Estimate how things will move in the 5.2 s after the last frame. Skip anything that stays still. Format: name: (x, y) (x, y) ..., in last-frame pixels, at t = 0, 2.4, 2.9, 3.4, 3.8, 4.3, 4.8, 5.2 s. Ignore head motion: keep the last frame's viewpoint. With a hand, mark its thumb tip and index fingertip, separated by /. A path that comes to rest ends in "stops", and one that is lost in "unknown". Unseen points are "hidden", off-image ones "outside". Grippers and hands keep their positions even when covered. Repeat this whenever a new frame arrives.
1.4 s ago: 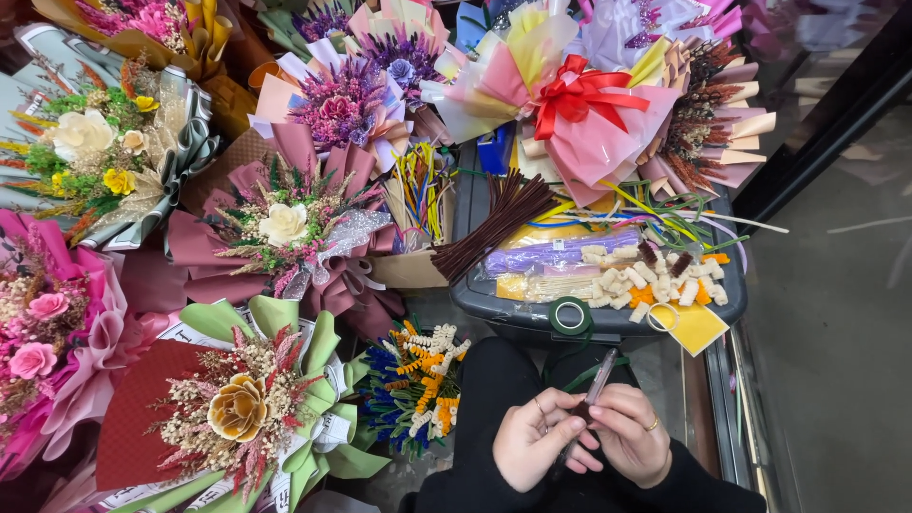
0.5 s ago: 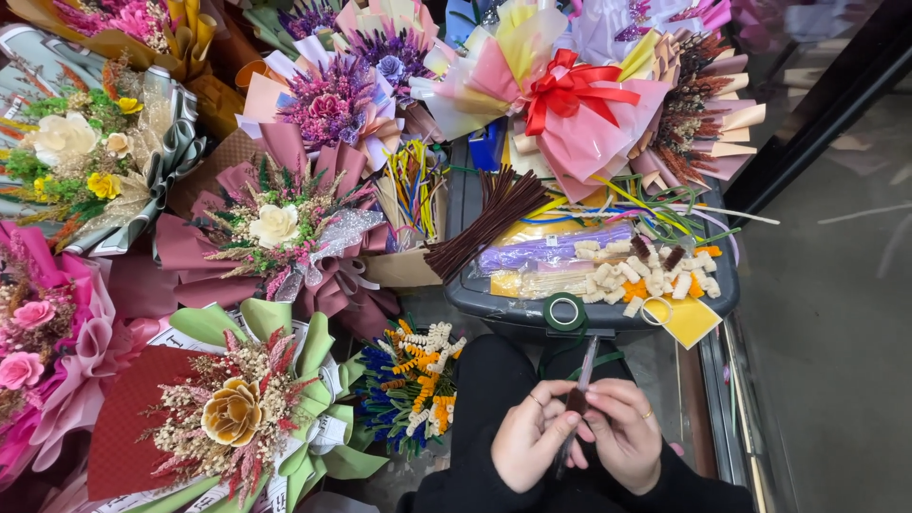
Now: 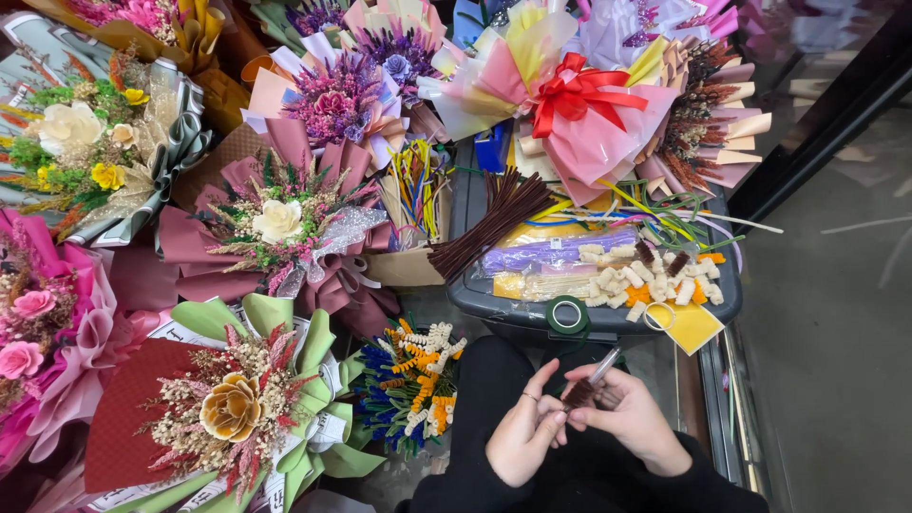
clear silver pen: (584, 388) (569, 392) (509, 323) (542, 345) (548, 343) (582, 372) (551, 369) (539, 334)
brown pipe cleaner: (577, 395) hidden (623, 258) stops
brown pipe cleaner: hidden (496, 219) (562, 338) (555, 377) (557, 366) (596, 365) (648, 275) (612, 358)
left hand: (559, 416)/(554, 364) (565, 405)/(583, 394) (503, 348)/(509, 333) (533, 360)/(534, 354) (538, 362)/(542, 352) (556, 387)/(559, 387) (541, 379)/(536, 376) (520, 350)/(520, 350)
right hand: (575, 420)/(570, 376) (508, 222)/(506, 217) (595, 355)/(590, 346) (577, 397)/(566, 374) (561, 378)/(555, 368) (576, 389)/(568, 392) (560, 356)/(548, 341) (559, 370)/(554, 360)

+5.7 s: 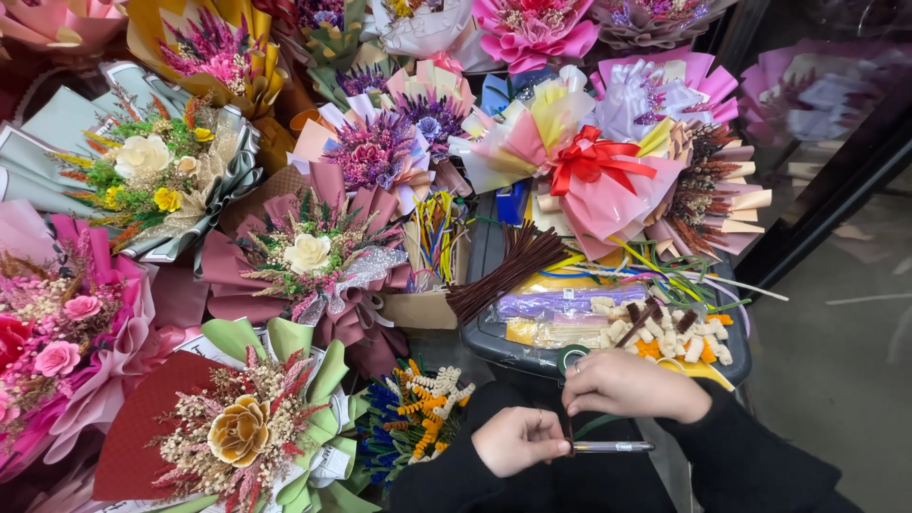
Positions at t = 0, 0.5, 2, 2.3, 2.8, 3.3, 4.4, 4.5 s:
clear silver pen: (591, 447) (570, 390) (564, 391) (592, 453) (565, 405) (552, 384) (579, 429) (574, 424)
brown pipe cleaner: (598, 363) (561, 411) (562, 409) (575, 431) (558, 416) (541, 389) (564, 430) (559, 424)
left hand: (563, 449)/(559, 453) (543, 401)/(542, 406) (534, 406)/(538, 415) (556, 452)/(556, 464) (533, 412)/(534, 429) (520, 396)/(520, 406) (537, 433)/(537, 439) (535, 429)/(534, 431)
right hand: (576, 412)/(576, 410) (575, 429)/(567, 425) (576, 429)/(573, 425) (591, 407)/(584, 406) (577, 439)/(561, 439) (573, 403)/(574, 397) (576, 416)/(570, 422) (575, 410)/(570, 411)

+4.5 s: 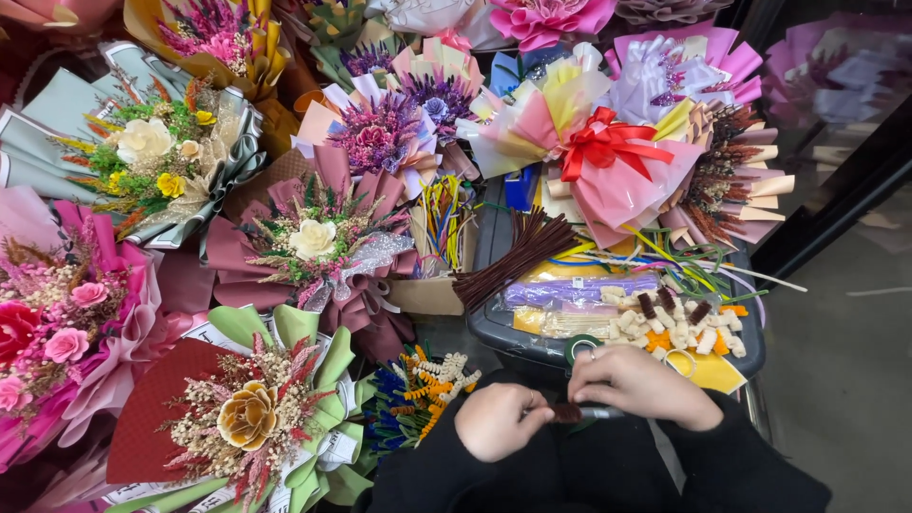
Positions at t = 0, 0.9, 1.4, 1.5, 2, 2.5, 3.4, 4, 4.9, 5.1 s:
clear silver pen: (581, 413) (581, 352) (624, 441) (623, 444) (607, 444) (618, 463) (574, 415) (569, 440) (565, 430) (566, 432)
brown pipe cleaner: (566, 413) (576, 359) (617, 455) (616, 459) (591, 456) (597, 465) (580, 404) (685, 312) (673, 315) (673, 315)
left hand: (542, 418)/(540, 420) (557, 368)/(568, 384) (597, 453)/(600, 473) (598, 458)/(630, 460) (582, 453)/(595, 448) (589, 464)/(594, 470) (559, 410)/(579, 431) (570, 444)/(572, 448) (567, 437)/(579, 442) (567, 440)/(579, 443)
right hand: (582, 400)/(577, 400) (593, 355)/(594, 354) (642, 443)/(630, 434) (634, 441)/(624, 437) (600, 465)/(591, 454) (599, 478)/(591, 464) (582, 404)/(571, 399) (702, 301)/(711, 298) (518, 268)/(515, 266) (523, 271)/(518, 263)

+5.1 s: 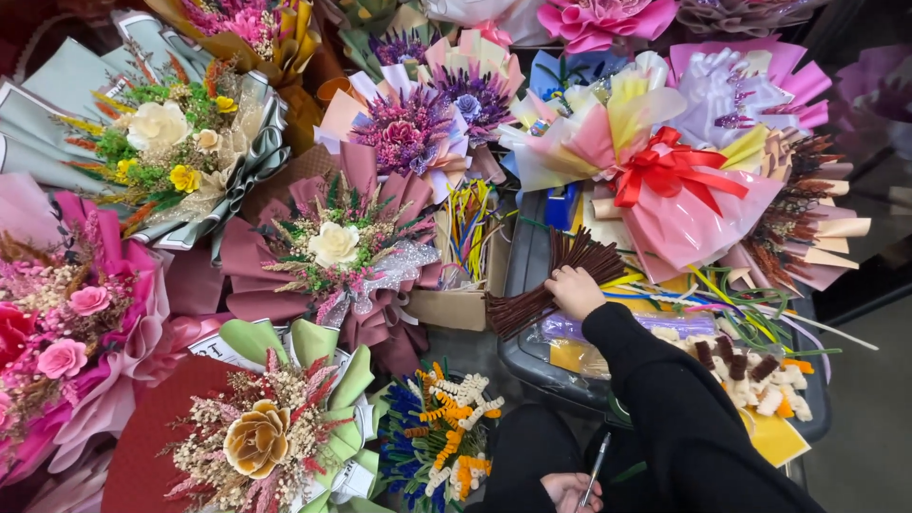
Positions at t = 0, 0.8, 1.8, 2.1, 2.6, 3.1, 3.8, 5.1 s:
clear silver pen: (594, 473) (596, 473) (593, 473) (578, 452) (591, 412) (607, 421) (631, 432) (604, 477)
brown pipe cleaner: hidden hidden (560, 286) (673, 331) (634, 451) (628, 465) (631, 464) (721, 443)
left hand: (594, 482)/(609, 487) (597, 485)/(613, 490) (594, 477)/(606, 484) (572, 456)/(587, 461) (583, 444)/(586, 421) (590, 436)/(594, 433) (609, 449)/(615, 441) (607, 479)/(605, 481)
right hand: (557, 296)/(551, 287) (543, 303)/(538, 295) (567, 289)/(564, 279) (671, 337)/(684, 318) (647, 474)/(638, 452) (638, 490)/(628, 468) (637, 466)/(623, 463) (641, 492)/(633, 473)

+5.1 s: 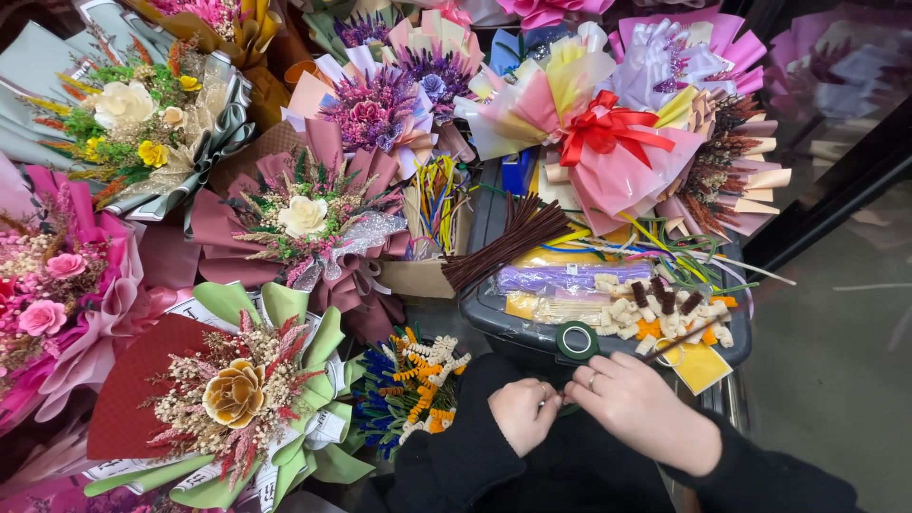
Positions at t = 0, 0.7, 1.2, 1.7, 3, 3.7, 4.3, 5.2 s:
clear silver pen: (553, 402) (599, 404) (570, 367) (603, 438) (570, 367) (567, 358) (574, 404) (554, 357)
brown pipe cleaner: (648, 358) (579, 408) (659, 368) (580, 400) (560, 378) (558, 365) (559, 402) (538, 361)
left hand: (554, 403)/(553, 406) (561, 408)/(563, 426) (540, 380)/(541, 387) (565, 430)/(556, 451) (537, 375)/(536, 390) (535, 366)/(529, 377) (534, 405)/(528, 413) (515, 368)/(508, 377)
right hand: (576, 402)/(569, 386) (573, 411)/(569, 417) (575, 389)/(570, 377) (587, 378)/(583, 377) (575, 398)/(571, 387) (582, 385)/(586, 380) (581, 377)/(584, 373) (570, 366)/(568, 357)

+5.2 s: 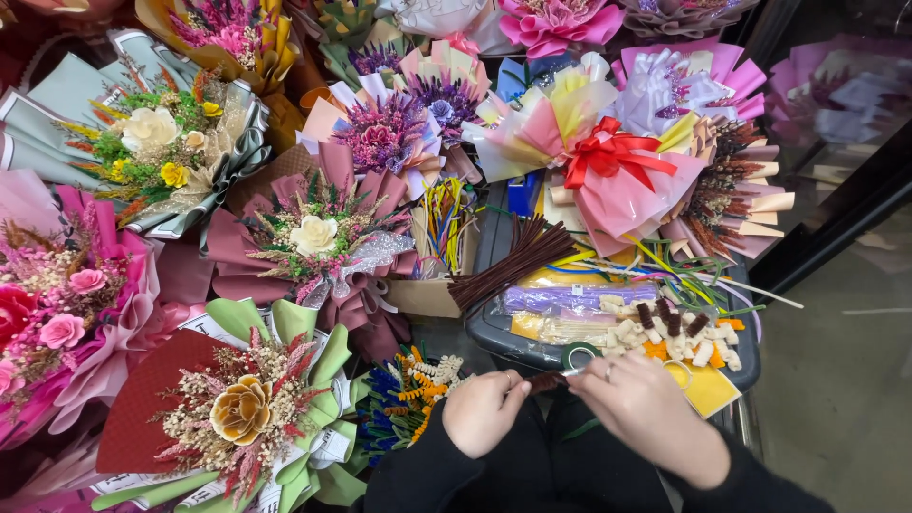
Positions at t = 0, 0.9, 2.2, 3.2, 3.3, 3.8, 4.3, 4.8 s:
clear silver pen: (561, 378) (561, 382) (589, 419) (605, 457) (608, 468) (594, 419) (579, 418) (578, 416)
brown pipe cleaner: (546, 382) (555, 385) (580, 426) (584, 462) (585, 470) (579, 428) (572, 421) (575, 418)
left hand: (522, 388)/(515, 397) (532, 391)/(524, 402) (558, 431)/(555, 451) (571, 466)/(569, 488) (573, 473)/(571, 494) (568, 427)/(580, 451) (564, 457)/(563, 434) (554, 439)/(557, 417)
right hand: (578, 387)/(576, 378) (583, 388)/(578, 374) (595, 426)/(593, 410) (592, 475)/(581, 460) (589, 482)/(585, 467) (588, 436)/(579, 424) (622, 413)/(604, 361) (589, 433)/(584, 412)

